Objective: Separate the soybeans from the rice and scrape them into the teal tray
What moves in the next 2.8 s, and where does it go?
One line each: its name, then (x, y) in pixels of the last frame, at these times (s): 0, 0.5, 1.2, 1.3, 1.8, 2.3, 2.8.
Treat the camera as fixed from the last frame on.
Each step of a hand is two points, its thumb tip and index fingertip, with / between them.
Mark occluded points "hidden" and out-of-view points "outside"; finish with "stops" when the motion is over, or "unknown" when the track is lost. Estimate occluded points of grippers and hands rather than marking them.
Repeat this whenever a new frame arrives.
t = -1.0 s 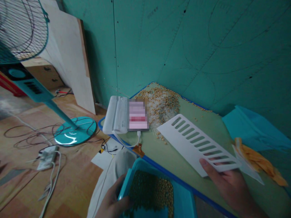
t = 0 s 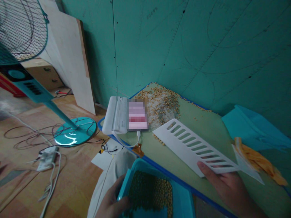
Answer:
white slotted plastic scraper: (193, 147) (192, 149) (189, 153) (190, 153) (183, 155) (186, 192) (201, 183)
teal tray with beans: (155, 195) (155, 196) (144, 194) (140, 193) (129, 198) (142, 198) (143, 197)
small bunch of soybeans: (159, 140) (157, 143) (156, 148) (156, 148) (152, 151) hidden hidden
left hand: (130, 196)/(132, 174) (130, 196)/(131, 173) (117, 190)/(119, 166) (115, 190)/(118, 165) (103, 186)/(114, 159) (115, 185)/(123, 160) (117, 188)/(124, 164)
right hand: (197, 165)/(191, 157) (197, 166)/(188, 160) (195, 171)/(186, 162) (195, 172)/(187, 163) (191, 173)/(184, 167) (203, 207)/(189, 198) (215, 196)/(202, 180)

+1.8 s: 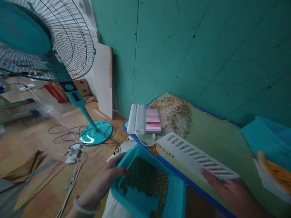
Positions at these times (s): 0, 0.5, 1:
white slotted plastic scraper: (195, 157) (197, 187) (212, 184)
teal tray with beans: (148, 183) (158, 188) (158, 189)
left hand: (129, 170)/(136, 152) (137, 173)/(141, 155) (138, 175)/(142, 159)
right hand: (203, 173)/(196, 169) (213, 202)/(200, 193) (228, 198)/(213, 180)

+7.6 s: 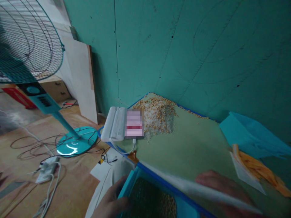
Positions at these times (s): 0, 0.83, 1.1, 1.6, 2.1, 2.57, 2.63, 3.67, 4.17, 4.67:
white slotted plastic scraper: (205, 191) (184, 127) (183, 131) (187, 137) (189, 135) (194, 141) (195, 143) (215, 175) (209, 173) (203, 171)
teal tray with beans: (156, 201) (156, 204) (155, 205) (156, 205) (156, 206) (156, 206) (156, 206) (156, 207) stops
left hand: (130, 199)/(135, 175) (127, 206)/(132, 179) (129, 208)/(136, 180) (128, 205)/(133, 179) (128, 206)/(132, 181) (128, 206)/(133, 177) (128, 206)/(133, 177) (129, 202)/(132, 178) (132, 205)/(134, 178) (130, 206)/(133, 178)
right hand: (206, 198)/(193, 188) (191, 131)/(193, 137) (190, 135)/(190, 138) (197, 142)/(193, 143) (198, 140)/(195, 143) (203, 147)/(200, 150) (205, 149)/(201, 152) (225, 186)/(216, 184) unknown

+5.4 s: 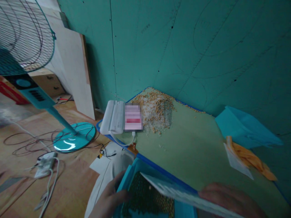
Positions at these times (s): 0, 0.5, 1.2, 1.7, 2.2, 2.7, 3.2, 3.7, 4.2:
white slotted plastic scraper: (189, 197) (182, 161) (180, 129) (181, 129) (183, 130) (183, 132) (187, 141) (207, 147) (193, 151)
teal tray with beans: (155, 197) (154, 195) (153, 196) (153, 196) (154, 195) (152, 195) (156, 193) (160, 191) (159, 193)
left hand: (130, 192)/(129, 169) (129, 192)/(128, 171) (127, 194)/(128, 170) (129, 194)/(134, 169) (128, 193)/(133, 170) (128, 194)/(132, 170) (130, 195)/(132, 170) (135, 190)/(137, 169) (132, 191)/(134, 168)
right hand: (219, 212)/(201, 197) (201, 169)/(188, 156) (189, 135)/(185, 136) (191, 137)/(187, 138) (192, 139)/(186, 138) (192, 140)/(188, 141) (196, 147)/(191, 149) (217, 158)/(209, 157) (203, 164)/(192, 159)

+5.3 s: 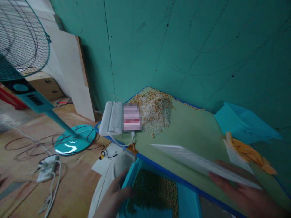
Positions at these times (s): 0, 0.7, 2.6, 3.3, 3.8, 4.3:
white slotted plastic scraper: (205, 165) (186, 137) (194, 165) (192, 135) (196, 142) (192, 135)
teal tray with beans: (158, 194) (148, 190) (142, 189) (152, 187) (155, 187) (149, 183)
left hand: (135, 190)/(137, 167) (126, 183)/(126, 162) (118, 183)/(118, 163) (130, 181)/(129, 160) (133, 180)/(135, 159) (122, 183)/(127, 162)
right hand: (213, 174)/(206, 172) (195, 148)/(188, 149) (204, 172)/(197, 167) (202, 142)/(196, 142) (205, 149)/(199, 149) (201, 144)/(195, 144)

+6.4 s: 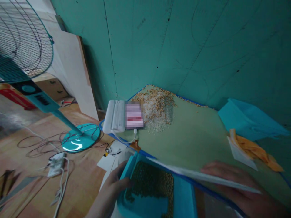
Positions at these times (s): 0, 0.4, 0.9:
white slotted plastic scraper: hidden (195, 153) (189, 113)
teal tray with beans: (156, 190) (154, 186) (152, 183)
left hand: (133, 180)/(136, 161) (132, 177)/(132, 159) (129, 177)/(128, 160)

